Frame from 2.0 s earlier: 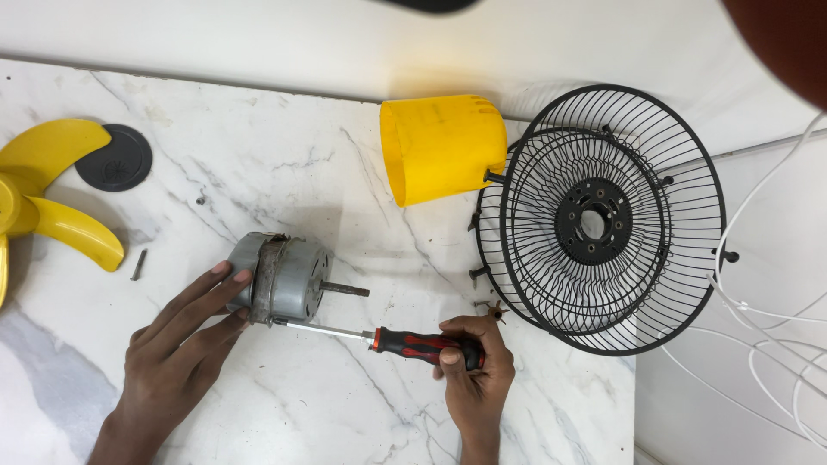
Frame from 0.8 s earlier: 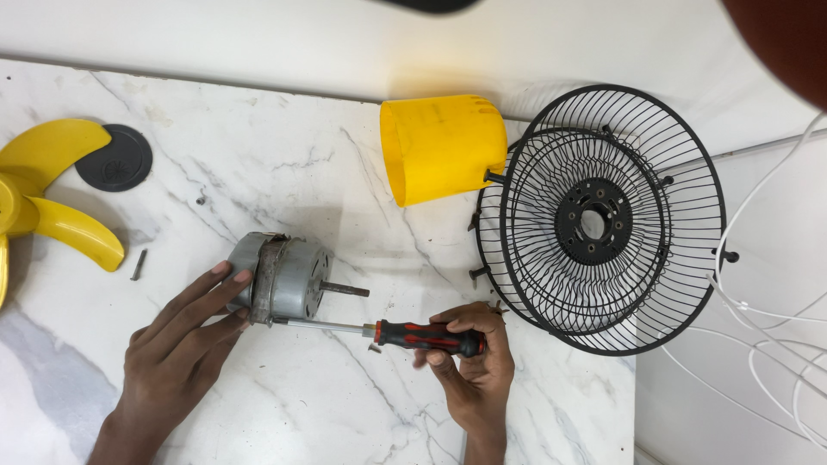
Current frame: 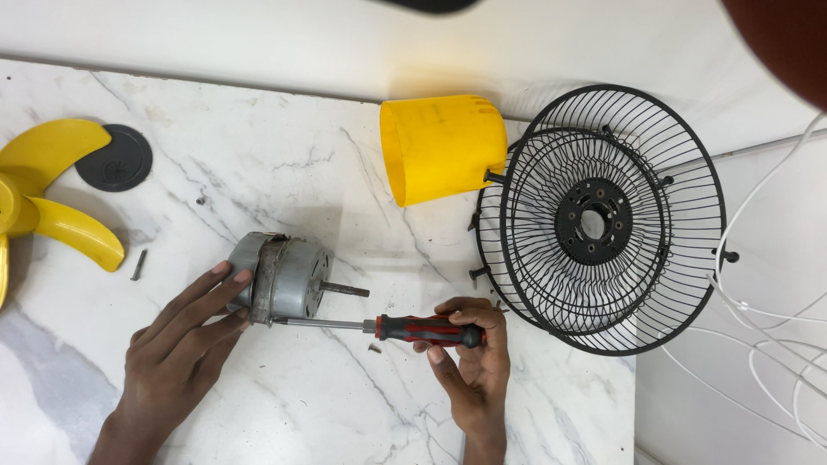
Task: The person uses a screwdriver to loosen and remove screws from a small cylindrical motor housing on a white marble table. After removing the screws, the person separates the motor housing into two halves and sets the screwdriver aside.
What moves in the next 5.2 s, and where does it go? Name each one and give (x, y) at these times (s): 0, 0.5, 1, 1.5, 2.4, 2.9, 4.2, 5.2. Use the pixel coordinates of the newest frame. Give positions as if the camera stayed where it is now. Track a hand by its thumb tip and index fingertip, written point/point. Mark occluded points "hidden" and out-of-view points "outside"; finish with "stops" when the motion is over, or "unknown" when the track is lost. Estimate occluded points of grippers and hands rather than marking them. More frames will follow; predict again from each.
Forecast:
right hand: (435, 353)/(456, 325) (431, 342)/(448, 319) (429, 331)/(442, 317) (431, 326)/(442, 320) (437, 334)/(451, 318) (434, 333)/(449, 313) (441, 340)/(453, 321) (439, 324)/(448, 313)

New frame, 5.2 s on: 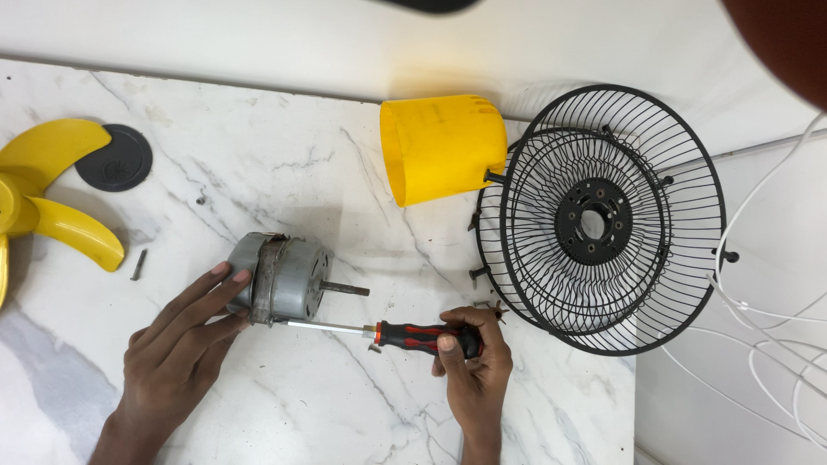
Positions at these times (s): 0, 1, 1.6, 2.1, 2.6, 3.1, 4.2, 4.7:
right hand: (439, 324)/(448, 313) (442, 336)/(451, 318) (436, 356)/(454, 330) (436, 337)/(443, 330) (436, 338)/(442, 326) (438, 345)/(457, 323) (441, 327)/(455, 314) (434, 349)/(452, 329)

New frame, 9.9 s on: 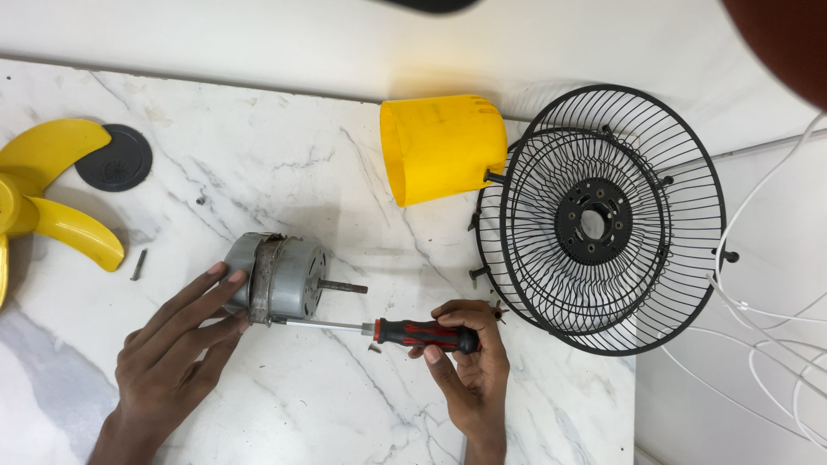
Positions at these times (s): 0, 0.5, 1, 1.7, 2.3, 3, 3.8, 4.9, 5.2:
red and black screwdriver: (386, 331) (387, 336) (386, 335) (387, 332) (385, 341) (383, 347) (391, 341) (381, 344) (377, 350)
right hand: (427, 346)/(443, 322) (443, 338)/(451, 318) (437, 349)/(455, 324) (436, 333)/(454, 313) (426, 362)/(445, 344) (415, 368)/(441, 339) (435, 360)/(450, 339) (410, 347)/(399, 332) (403, 356)/(390, 339)

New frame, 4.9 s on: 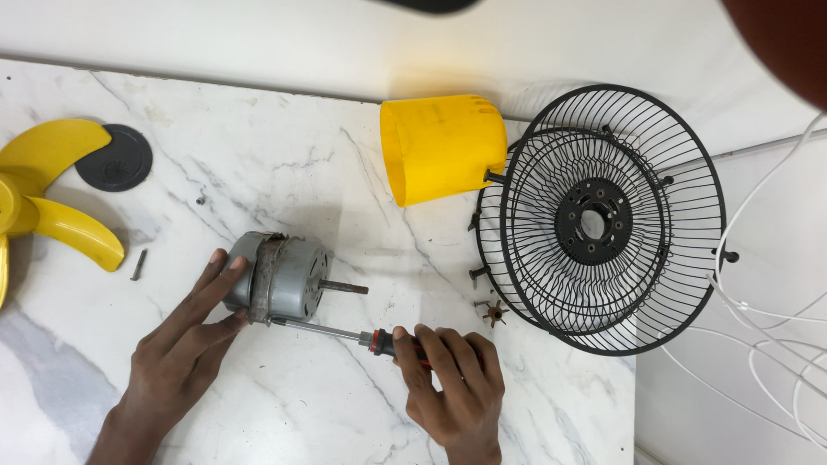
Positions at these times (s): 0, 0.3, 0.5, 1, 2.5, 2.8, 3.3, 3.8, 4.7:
red and black screwdriver: (382, 342) (378, 349) (377, 354) (373, 361) (308, 391) (305, 397) (299, 402) (294, 409) (338, 405)
left hand: (245, 322)/(234, 323) (238, 314)/(226, 323) (238, 310)/(231, 317) (235, 306)/(225, 321) (279, 320)/(229, 278) (278, 319)/(231, 283) (276, 320)/(234, 288) (264, 325)/(236, 290) (280, 317)/(229, 276)
right hand: (411, 345)/(400, 330) (404, 355)/(391, 338) (411, 368)/(393, 342) (400, 380)/(390, 344) (316, 401)/(326, 390) (308, 404)/(324, 397) (299, 407)/(322, 400) (290, 422)/(317, 400) (337, 416)/(342, 403)

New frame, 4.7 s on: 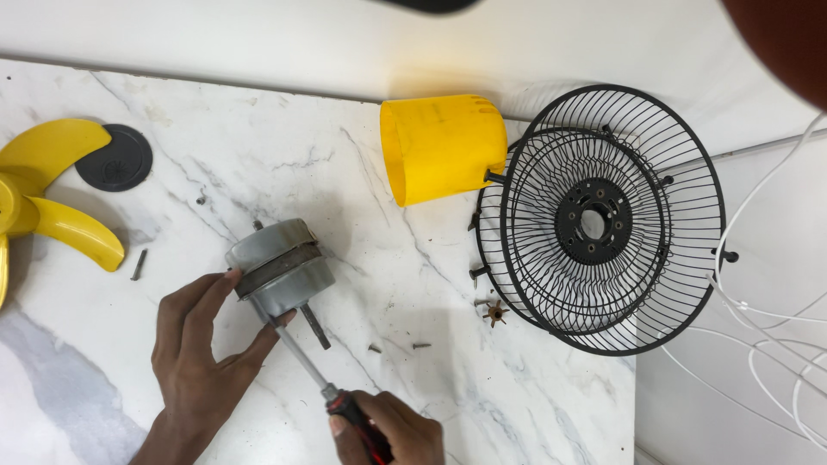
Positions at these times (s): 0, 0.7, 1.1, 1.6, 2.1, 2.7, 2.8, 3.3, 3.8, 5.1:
gray cylindrical fan motor: (279, 267) (275, 270) (269, 288) (281, 349) (314, 370) (326, 336) (324, 333) (306, 330) stops
red and black screwdriver: (337, 402) (437, 306) stops
left hand: (280, 315)/(229, 273) (293, 317)/(210, 251) (260, 312)/(219, 253) (247, 318)/(286, 311) (235, 328)/(297, 344) (289, 387)/(284, 306) (299, 388)/(287, 295) (246, 336)/(260, 283) (117, 268)/(117, 249) (182, 232)/(199, 195)
right hand: (336, 412)/(341, 400) (432, 322)/(451, 310) (369, 347)/(387, 320) (304, 402)/(342, 332) (301, 416)/(353, 342) (299, 377)/(377, 321) (294, 375)/(378, 319) (296, 377)/(362, 313) (342, 359)/(371, 328) (360, 353)/(366, 351)

